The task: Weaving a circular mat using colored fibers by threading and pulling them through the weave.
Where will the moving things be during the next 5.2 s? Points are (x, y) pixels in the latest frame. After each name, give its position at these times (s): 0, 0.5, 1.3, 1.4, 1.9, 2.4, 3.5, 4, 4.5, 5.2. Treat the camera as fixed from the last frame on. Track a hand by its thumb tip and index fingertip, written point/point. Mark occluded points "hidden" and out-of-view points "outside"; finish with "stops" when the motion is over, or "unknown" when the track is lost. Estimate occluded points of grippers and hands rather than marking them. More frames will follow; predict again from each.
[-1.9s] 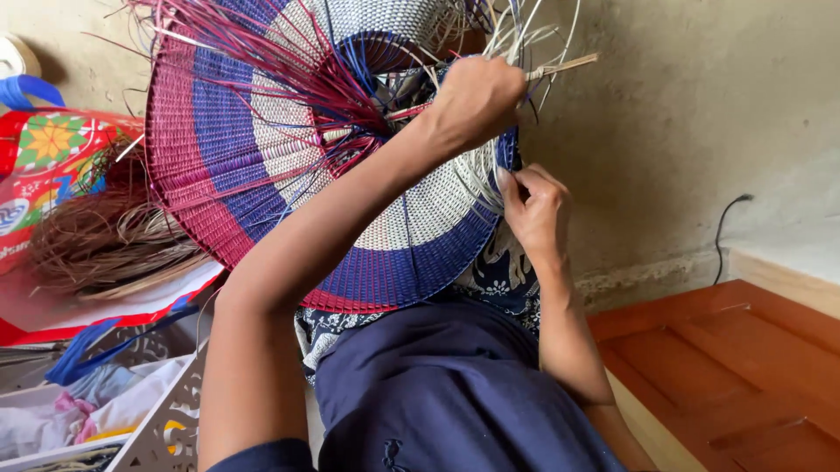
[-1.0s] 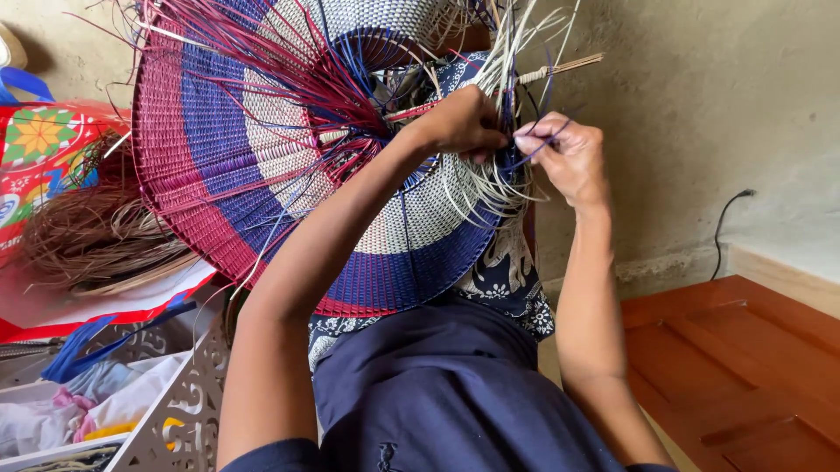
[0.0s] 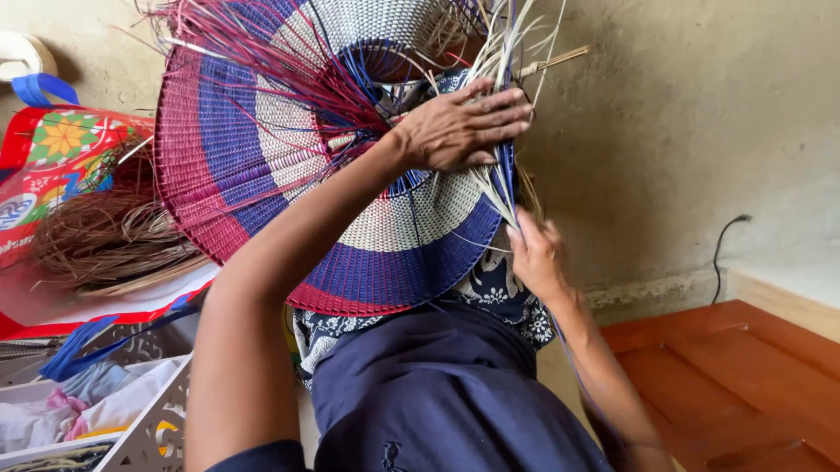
round striped woven mat: (349, 142) (340, 140) (349, 129) (348, 129) (355, 120) (357, 119) (349, 113) (339, 118) stops
left hand: (495, 164)/(528, 121) (495, 163)/(523, 118) (522, 108)/(502, 113) (514, 89)/(493, 101) (517, 83)/(495, 95) (529, 106)/(501, 100) (502, 126)/(507, 111) (501, 127)/(507, 117) (496, 126)/(502, 118) (494, 127)/(501, 115)
right hand: (516, 230)/(511, 214) (584, 323)/(583, 299) (499, 135)/(499, 128) (499, 137)/(497, 135) (500, 138)/(501, 112) (512, 126)/(504, 118) (509, 109)/(509, 105) (507, 117)/(511, 103) (658, 137)/(648, 150) (507, 110)/(497, 125)

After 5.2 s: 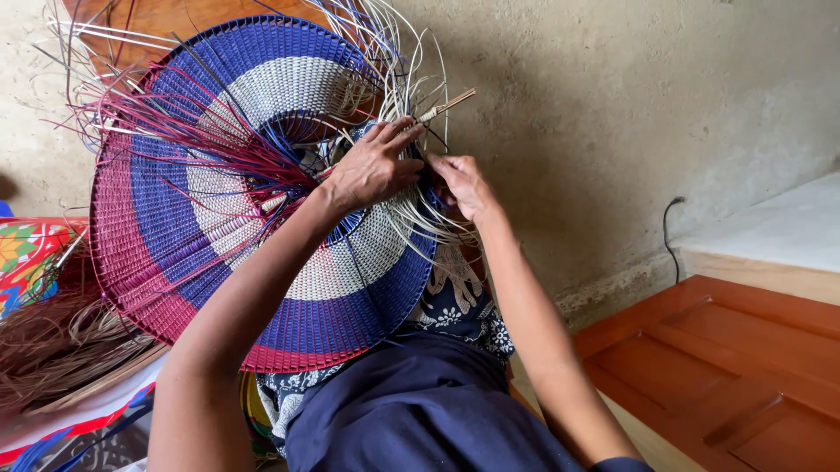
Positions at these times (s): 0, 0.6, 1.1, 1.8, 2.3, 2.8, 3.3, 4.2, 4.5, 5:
round striped woven mat: (276, 191) (279, 190) (303, 183) (319, 189) stops
left hand: (419, 176)/(423, 163) (425, 153)/(418, 149) (454, 120)/(434, 117) (445, 145)/(454, 127) (442, 143)/(454, 134) (448, 144)/(451, 137) (446, 152)/(454, 148) (443, 146)/(456, 135) (451, 142)/(458, 139) (448, 155)/(452, 142)
right hand: (433, 155)/(428, 170) (425, 182)/(423, 179) (463, 165)/(456, 157) (460, 150)/(450, 147) (471, 138)/(469, 149) (458, 150)/(442, 144) (458, 150)/(451, 145) (462, 145)/(462, 149) (487, 138)/(485, 148) (429, 191)/(427, 178)

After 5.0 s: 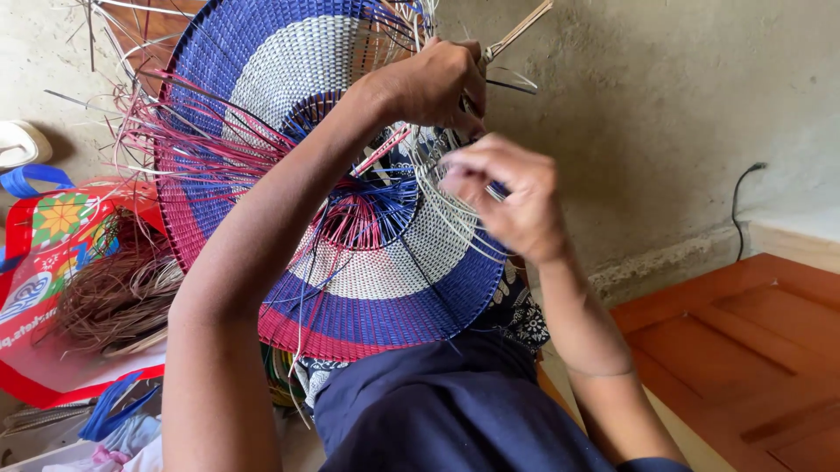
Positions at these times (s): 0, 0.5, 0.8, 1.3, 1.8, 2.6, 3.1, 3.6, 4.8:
left hand: (474, 131)/(480, 116) (468, 123)/(469, 101) (465, 110)/(460, 88) (480, 115)/(471, 117) (470, 126)/(464, 113) (461, 129)/(469, 114) (464, 117)/(474, 98) (467, 122)/(468, 104) (462, 124)/(467, 103)
right hand: (445, 181)/(443, 166) (488, 157)/(487, 136) (493, 134)/(488, 137) (565, 46)/(546, 52) (494, 94)/(499, 125) (474, 134)/(459, 133) (487, 119)/(484, 118) (485, 122)/(480, 118) (482, 128)/(473, 129)

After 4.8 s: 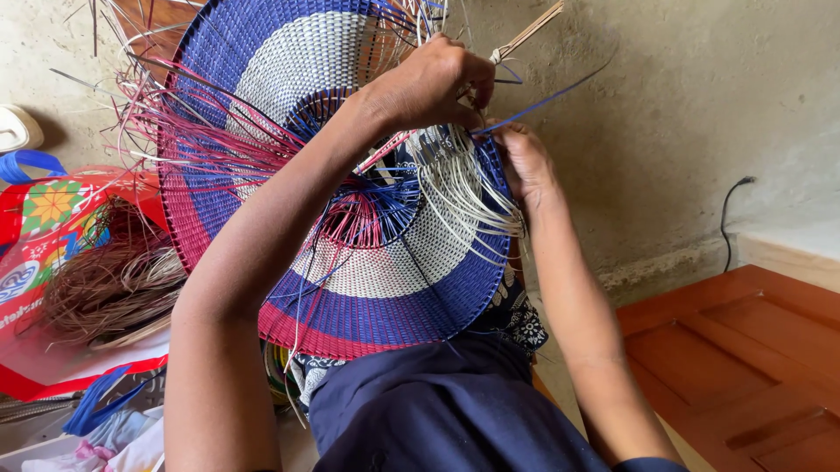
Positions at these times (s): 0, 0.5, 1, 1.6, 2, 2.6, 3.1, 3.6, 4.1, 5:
round striped woven mat: (335, 168) (336, 170) (327, 162) (314, 173) (313, 169) (317, 170) (322, 176) (317, 179) (308, 185) (306, 188)
left hand: (473, 122)/(479, 101) (483, 123)/(487, 109) (478, 110)/(483, 87) (456, 139)/(449, 137) (424, 148)/(417, 157) (390, 174)/(379, 172) (378, 182)/(372, 183) stops
right hand: (490, 127)/(481, 128) (521, 86)/(520, 97) (525, 53)/(515, 64) (342, 242)/(344, 246) (476, 145)/(477, 115) (478, 143)/(473, 120) (485, 141)/(484, 133) (481, 132)/(480, 129) (463, 136)/(463, 130) (423, 141)/(431, 134)

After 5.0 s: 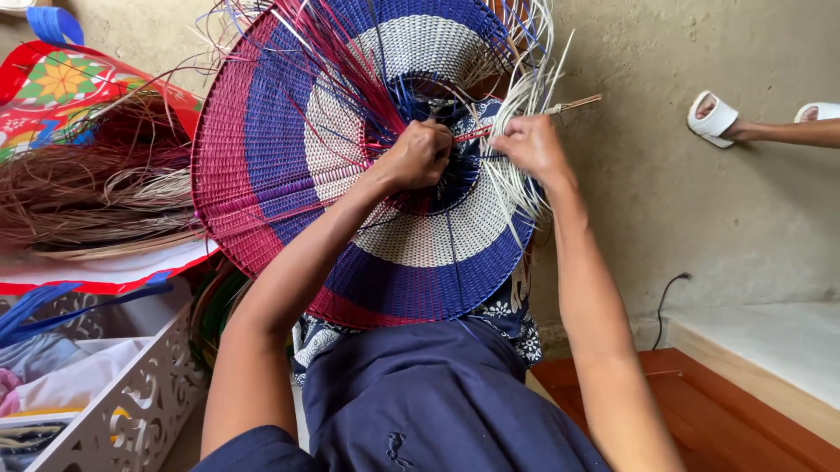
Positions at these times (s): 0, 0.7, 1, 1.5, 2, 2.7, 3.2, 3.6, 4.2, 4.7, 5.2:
round striped woven mat: (375, 144) (376, 144) (376, 143) (375, 146) (379, 145) (377, 147) (376, 147) (376, 146) (377, 145) (371, 148) (355, 154)
left hand: (446, 165)/(439, 162) (442, 161)/(435, 157) (426, 149)/(416, 145) (418, 150)/(415, 148) (397, 153)/(389, 153) (354, 156)/(342, 159) (347, 155)/(338, 157) (346, 158)/(338, 160) (349, 169)/(338, 170) (341, 165)/(331, 167) (299, 182)/(288, 183)
right hand: (497, 138)/(505, 135) (457, 158)/(452, 153) (456, 156)/(452, 151) (459, 152)/(454, 142) (464, 153)/(457, 142) (464, 153)/(457, 143) (465, 152)/(459, 141) (497, 155)/(479, 145) (462, 181)/(445, 184) (458, 178)/(442, 178) (453, 180)/(438, 180)

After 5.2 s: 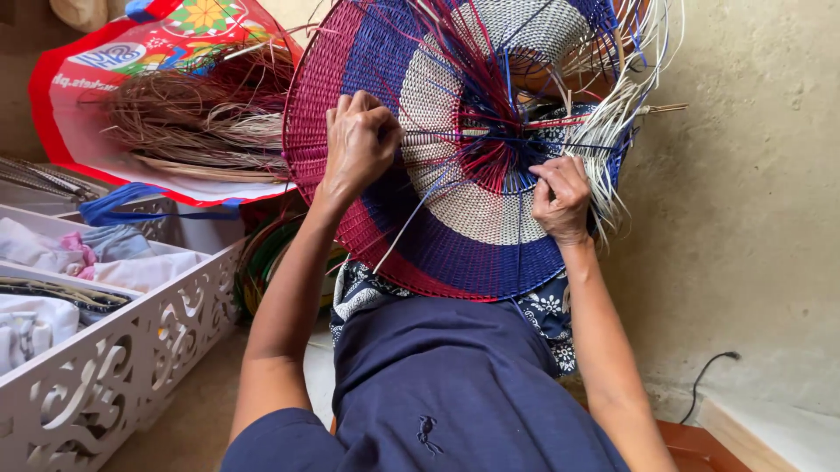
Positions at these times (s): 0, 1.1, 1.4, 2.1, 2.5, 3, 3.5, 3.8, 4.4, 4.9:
left hand: (399, 136)/(389, 134) (399, 131)/(393, 133) (404, 123)/(397, 127) (411, 112)/(410, 121) (384, 130)/(378, 136) (403, 89)/(402, 99) (444, 95)/(439, 101) (439, 99)/(433, 104) (434, 108)/(428, 113) (437, 114)/(431, 118)
right hand: (543, 173)/(529, 169) (512, 133)/(507, 130) (462, 130)/(459, 124) (484, 114)/(487, 118) (463, 165)/(461, 164) (468, 160)/(465, 134) (458, 165)/(454, 155) (458, 168)/(453, 155) (466, 156)/(461, 148) (467, 127)/(465, 117)

